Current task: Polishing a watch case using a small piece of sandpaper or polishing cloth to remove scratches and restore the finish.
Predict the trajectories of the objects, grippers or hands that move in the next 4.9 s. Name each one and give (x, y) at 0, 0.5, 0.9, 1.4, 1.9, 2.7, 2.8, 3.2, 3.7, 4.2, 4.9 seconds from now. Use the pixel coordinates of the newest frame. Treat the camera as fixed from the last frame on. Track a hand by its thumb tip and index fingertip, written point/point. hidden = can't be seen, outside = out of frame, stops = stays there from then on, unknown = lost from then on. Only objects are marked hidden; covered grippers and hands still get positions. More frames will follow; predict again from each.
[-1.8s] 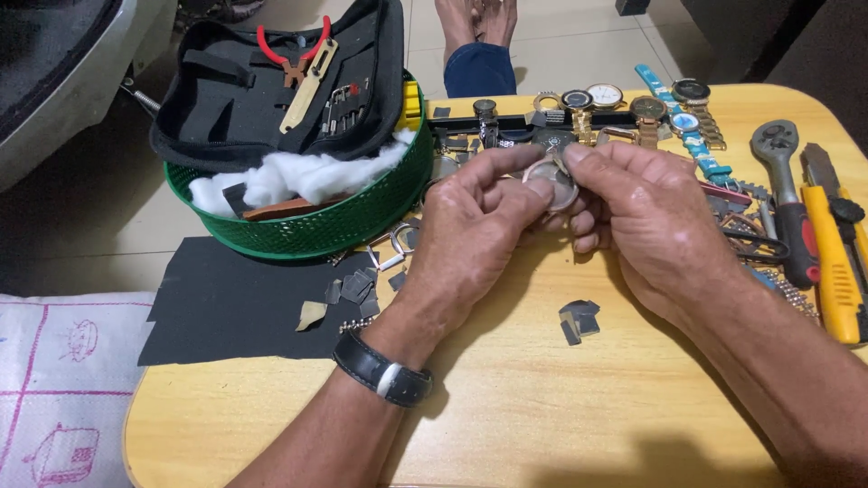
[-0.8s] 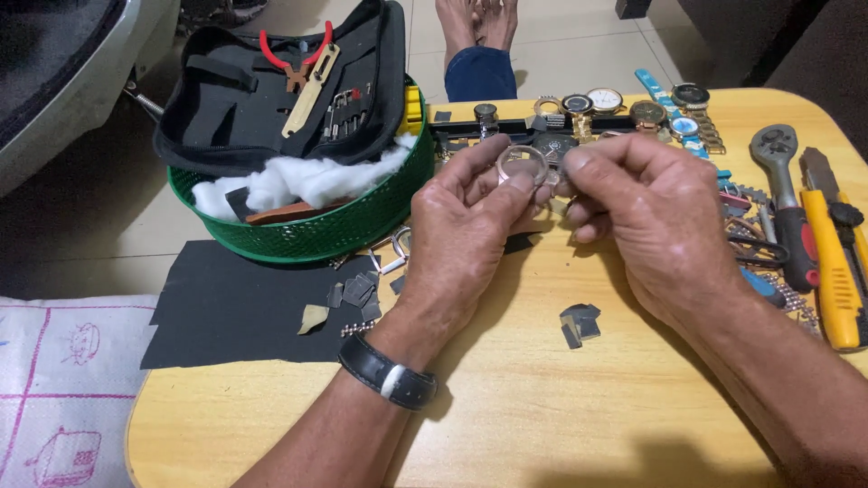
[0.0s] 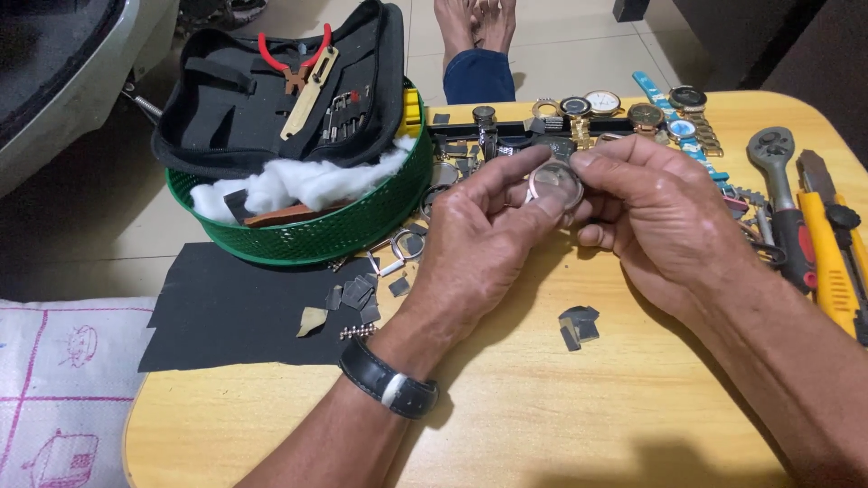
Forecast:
round metal watch case: (555, 187) (533, 171) (557, 175) (553, 173) (551, 175) (553, 175) (538, 170) (551, 169) (538, 161) (549, 157) (544, 167)
small dark gray sandpaper square: (570, 161) (547, 179) (574, 159) (572, 160) (566, 167) (565, 171) (548, 183) (568, 161) (549, 168) (572, 164) (563, 170)
left hand: (571, 194)/(551, 149) (535, 177)/(515, 136) (564, 206)/(532, 138) (566, 185)/(535, 134) (570, 195)/(538, 173) (554, 179)/(537, 178) (532, 177)/(518, 168) (546, 175)/(528, 174) (535, 166)/(512, 165) (557, 188)/(531, 126) (568, 191)/(534, 140)
right hand: (573, 162)/(586, 163) (558, 179)/(570, 179) (579, 161)/(590, 156) (579, 163)/(595, 157) (574, 169)/(587, 160) (574, 171)/(584, 166) (562, 184)/(571, 178) (573, 156)/(576, 159) (563, 166)/(561, 146) (576, 161)/(579, 142) (572, 171)/(548, 135)

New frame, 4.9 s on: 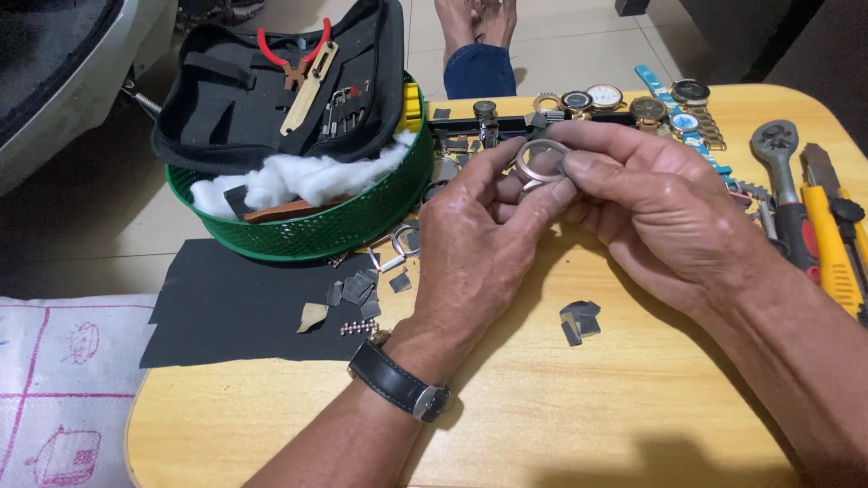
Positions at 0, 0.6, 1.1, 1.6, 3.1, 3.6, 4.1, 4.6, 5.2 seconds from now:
round metal watch case: (544, 163) (542, 163) (550, 170) (561, 165) (553, 158) (497, 142) (487, 143) (492, 150) (506, 155)
small dark gray sandpaper square: (563, 165) (566, 160) (571, 169) (579, 157) (580, 158) (549, 237) stops
gray and tan sandpaper scrap: (579, 321) (579, 321) (579, 321) (579, 321) (579, 321) (579, 321) (557, 197) (571, 175) (558, 183)
left hand: (568, 187)/(534, 135) (571, 183)/(527, 156) (569, 191)/(541, 120) (569, 194)/(542, 123) (572, 190)/(546, 126) (525, 164)/(482, 108) (510, 158)/(477, 111) (515, 162)/(473, 111) (523, 173)/(492, 116)
right hand: (572, 166)/(548, 130) (571, 161)/(549, 129) (581, 168)/(548, 136) (582, 157)/(557, 130) (586, 157)/(573, 123) (559, 227)/(554, 220) (569, 205)/(566, 202) (583, 176)/(579, 166) (567, 173)/(570, 191)

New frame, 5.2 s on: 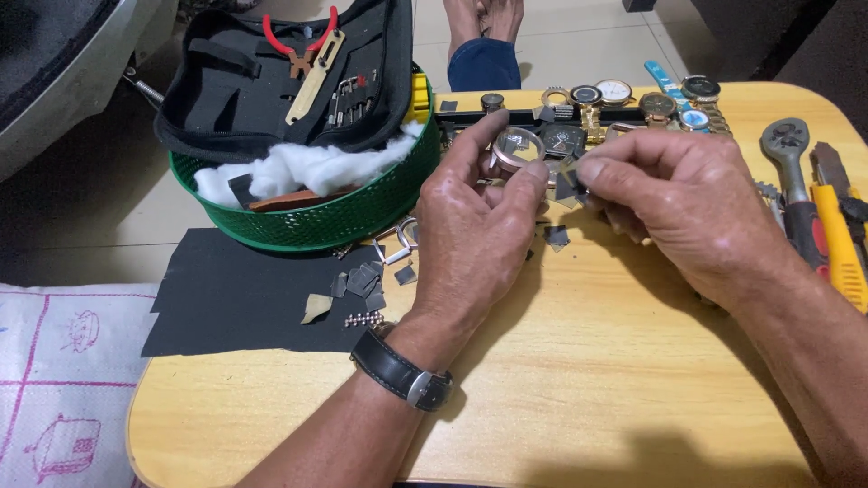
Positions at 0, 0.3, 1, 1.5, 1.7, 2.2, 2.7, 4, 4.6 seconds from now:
round metal watch case: (518, 149) (525, 155) (560, 168) (561, 170) (559, 170) (550, 168) (556, 171) (569, 167) (557, 176)
gray and tan sandpaper scrap: (571, 178) (580, 168) (582, 170) (585, 164) (580, 174) (574, 162) (578, 145) (593, 141) (586, 157)
left hand: (536, 167)/(504, 109) (545, 168)/(512, 116) (575, 188)/(553, 129) (574, 191)/(556, 137) (569, 188)/(552, 135) (562, 178)/(538, 133) (563, 175)/(555, 140) (586, 167)/(557, 132) (558, 170)/(539, 146)
right hand: (579, 168)/(582, 186) (593, 164)/(594, 172) (591, 170)/(591, 155) (593, 168)/(600, 143) (589, 180)/(590, 153) (580, 174)/(576, 149) (586, 153)/(579, 142) (604, 151)/(599, 132) (603, 173)/(586, 148)

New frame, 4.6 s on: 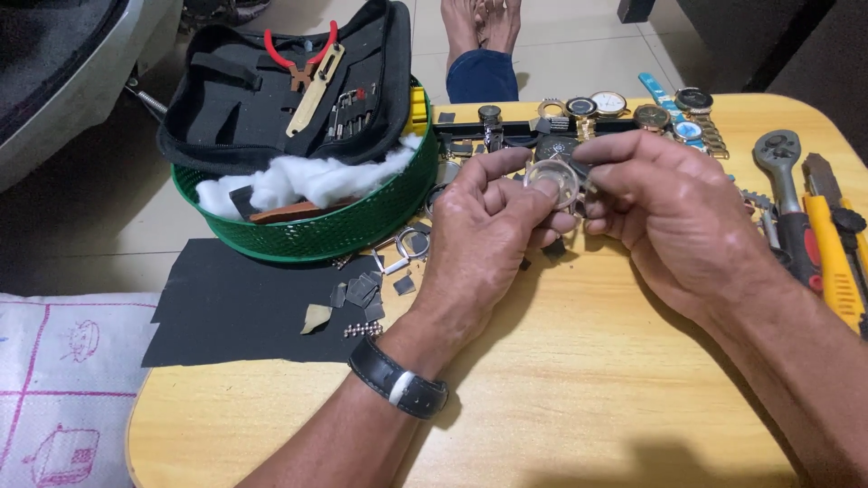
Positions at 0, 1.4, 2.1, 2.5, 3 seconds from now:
round metal watch case: (552, 186) (564, 195) (566, 196) (567, 199) (569, 189)
left hand: (553, 180)/(534, 157) (576, 192)/(552, 167) (572, 190)/(555, 164) (577, 194)/(557, 166) (562, 185)/(559, 145)
right hand: (597, 183)/(581, 158) (584, 175)/(577, 161) (590, 179)/(582, 160) (585, 177)/(579, 167) (597, 165)/(596, 154)

